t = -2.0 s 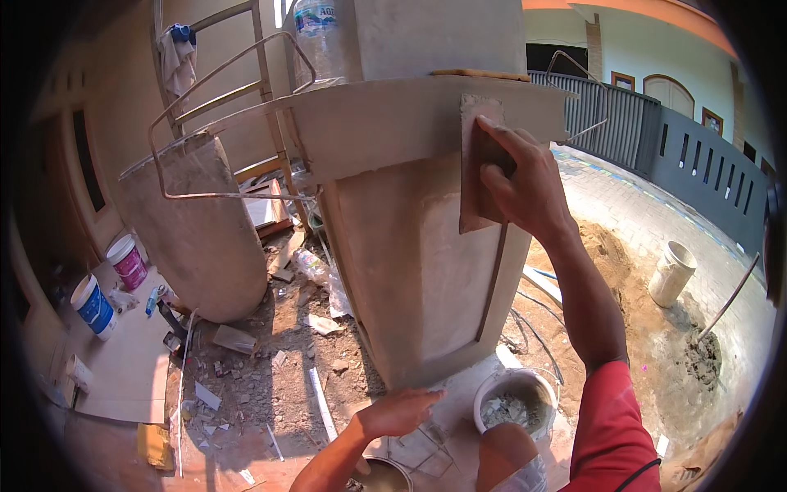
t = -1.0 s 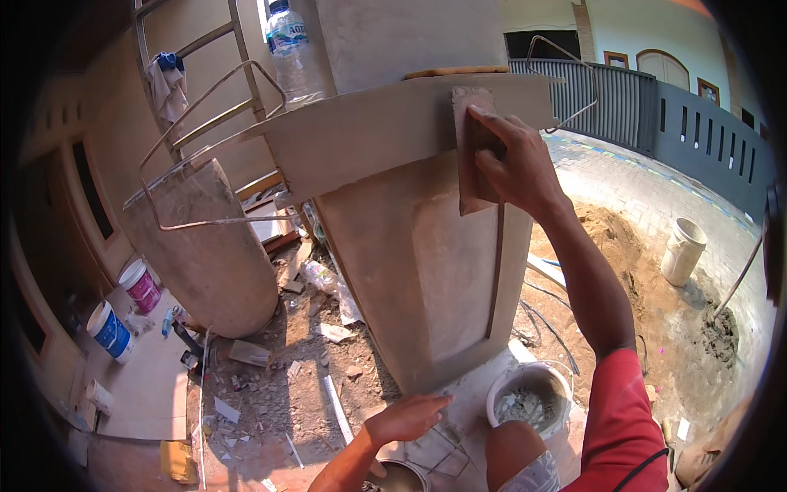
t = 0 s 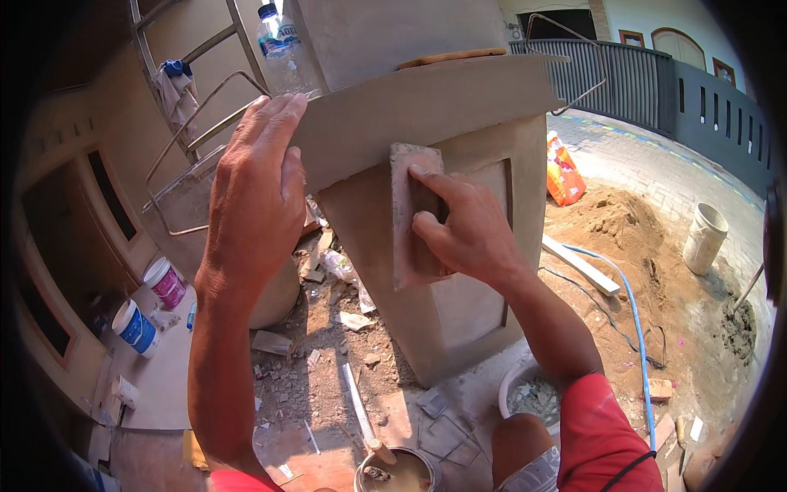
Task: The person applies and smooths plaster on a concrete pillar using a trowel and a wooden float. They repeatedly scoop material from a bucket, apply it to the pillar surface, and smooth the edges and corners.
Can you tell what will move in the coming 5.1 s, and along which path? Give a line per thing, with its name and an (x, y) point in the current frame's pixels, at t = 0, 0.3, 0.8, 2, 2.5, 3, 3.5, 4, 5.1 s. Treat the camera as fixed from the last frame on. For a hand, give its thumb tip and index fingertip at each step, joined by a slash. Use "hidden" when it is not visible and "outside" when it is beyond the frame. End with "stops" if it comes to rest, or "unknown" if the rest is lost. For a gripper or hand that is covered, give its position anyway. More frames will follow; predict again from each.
rectangular plastering trowel with wooden handle: (418, 216) (433, 137) (443, 149) (488, 105) (356, 130) (567, 108) (477, 119) (475, 129) (381, 179)
left hand: (285, 151)/(298, 100) (285, 112)/(303, 86) (276, 114)/(305, 88) (258, 115)/(301, 83) (251, 120)/(293, 82) (260, 108)/(291, 84) (252, 110)/(286, 84) (255, 115)/(296, 86) (258, 116)/(301, 84)
right hand: (430, 210)/(423, 166) (446, 125)/(452, 94) (450, 137)/(457, 115) (511, 116)/(468, 99) (374, 147)/(342, 137) (574, 107)/(556, 78) (491, 96)/(489, 85) (482, 110)/(488, 90) (393, 169)/(407, 140)

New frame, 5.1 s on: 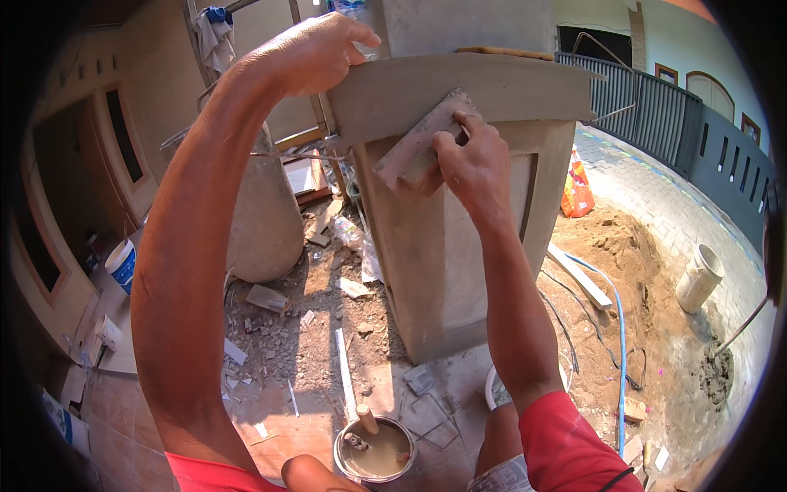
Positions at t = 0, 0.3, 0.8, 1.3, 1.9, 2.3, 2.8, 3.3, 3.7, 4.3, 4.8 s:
rectangular plastering trowel with wooden handle: (425, 145) (472, 200) (483, 145) (461, 159) (500, 162) (480, 207) (469, 128) (474, 112) (455, 113) (381, 153) (373, 172)
right hand: (441, 138)/(454, 117) (485, 178)/(454, 153) (485, 148)/(489, 106) (460, 167)/(466, 133) (516, 141)/(515, 122) (498, 188)/(466, 146) (475, 132)/(468, 99) (482, 105)/(480, 73) (459, 111)/(463, 80) (381, 155)/(382, 120) (367, 175)/(369, 139)

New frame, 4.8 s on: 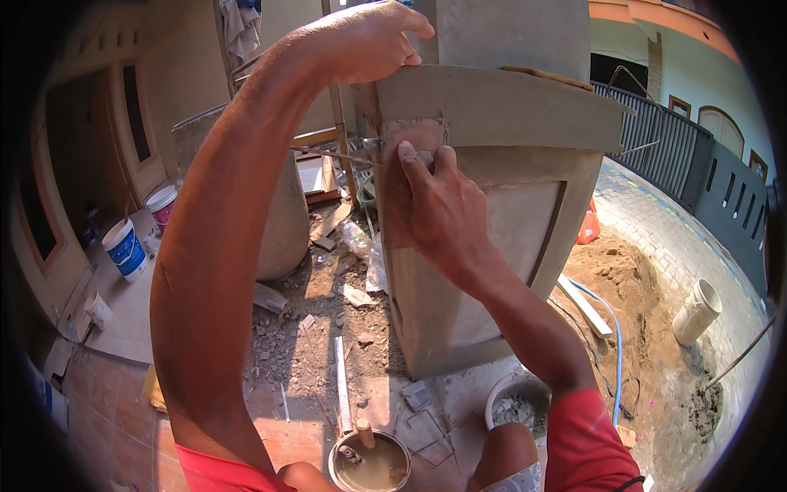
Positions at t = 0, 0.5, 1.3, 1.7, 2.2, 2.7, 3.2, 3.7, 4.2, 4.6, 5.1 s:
rectangular plastering trowel with wooden handle: (409, 182) (418, 219) (580, 145) (551, 138) (548, 147) (513, 139) (486, 135) (423, 140) (570, 143) (483, 200) (596, 144)
left hand: (381, 52)/(419, 37) (385, 53)/(419, 32) (362, 53)/(410, 35) (352, 51)/(404, 36) (365, 42)/(406, 39) (369, 45)/(411, 39) (373, 49)/(411, 43) (358, 51)/(406, 42) (358, 43)/(397, 42) (357, 45)/(396, 42) (367, 42)/(402, 41)
right hand: (403, 185)/(409, 147) (413, 229)/(410, 191) (593, 170)/(569, 147) (557, 129)/(555, 98) (558, 141)/(562, 113) (524, 132)/(528, 101) (491, 133)/(495, 100) (421, 154)/(420, 121) (582, 133)/(587, 114) (491, 195)/(497, 174) (612, 129)/(604, 131)

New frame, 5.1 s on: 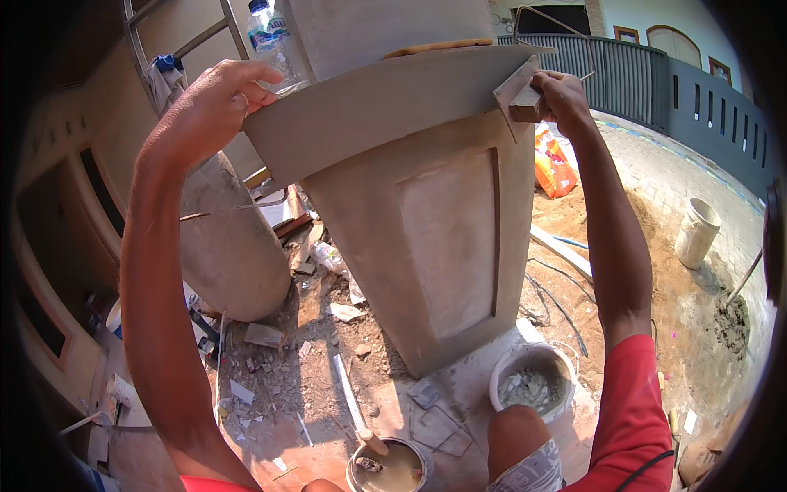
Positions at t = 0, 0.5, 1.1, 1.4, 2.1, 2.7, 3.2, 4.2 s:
rectangular plastering trowel with wooden handle: (520, 97) (278, 227) (452, 119) (447, 109) (370, 125) (524, 67) (508, 104) (370, 145)
left hand: (236, 95)/(270, 78) (246, 100)/(282, 79) (238, 103)/(277, 80) (230, 112)/(273, 88) (235, 104)/(269, 88) (223, 113)/(262, 94) (223, 111)/(265, 95) (239, 109)/(280, 86)
right hand: (532, 76)/(525, 80) (310, 198)/(324, 157) (467, 98)/(467, 70) (455, 101)/(448, 72) (393, 157)/(355, 142) (534, 78)/(508, 68) (501, 96)/(494, 73) (389, 130)/(397, 100)

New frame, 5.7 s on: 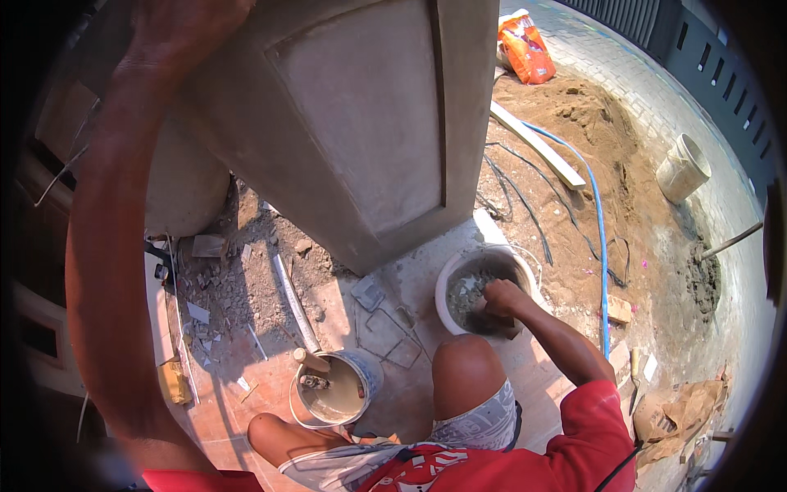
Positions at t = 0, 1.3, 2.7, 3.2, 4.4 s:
right hand: (491, 305)/(493, 303) (476, 267)/(472, 244) (637, 235)/(605, 216) (568, 259)/(577, 265) outside

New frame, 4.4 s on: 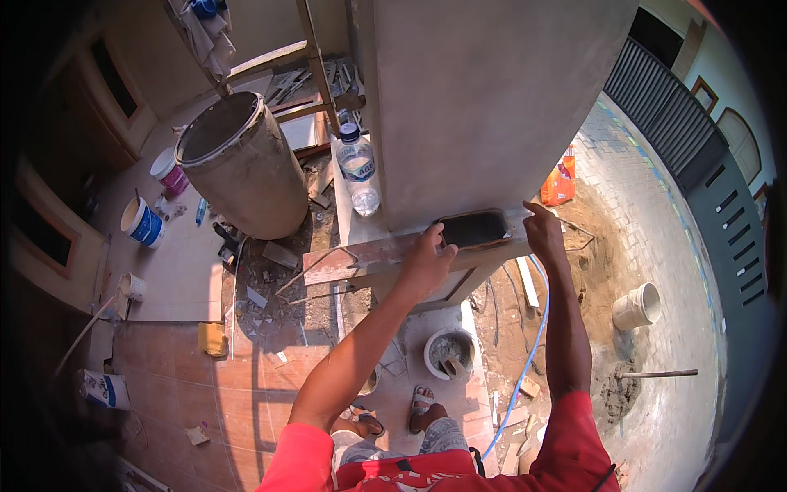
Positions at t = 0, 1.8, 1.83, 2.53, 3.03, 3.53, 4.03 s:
smartphone in orange case: (472, 229) (480, 246) (479, 250) (391, 367) (350, 309) (372, 289) (373, 289)
left hand: (450, 246)/(435, 222) (441, 243)/(437, 236) (441, 247)/(437, 238) (396, 390)/(366, 343) (363, 323)/(348, 296) (379, 301)/(372, 277) (380, 302)/(373, 277)
right hand: (529, 223)/(525, 206) (523, 250)/(527, 235) (522, 257)/(525, 241) (431, 373)/(422, 353) (435, 360)/(434, 351) (457, 372)/(460, 362) (453, 371)/(455, 362)

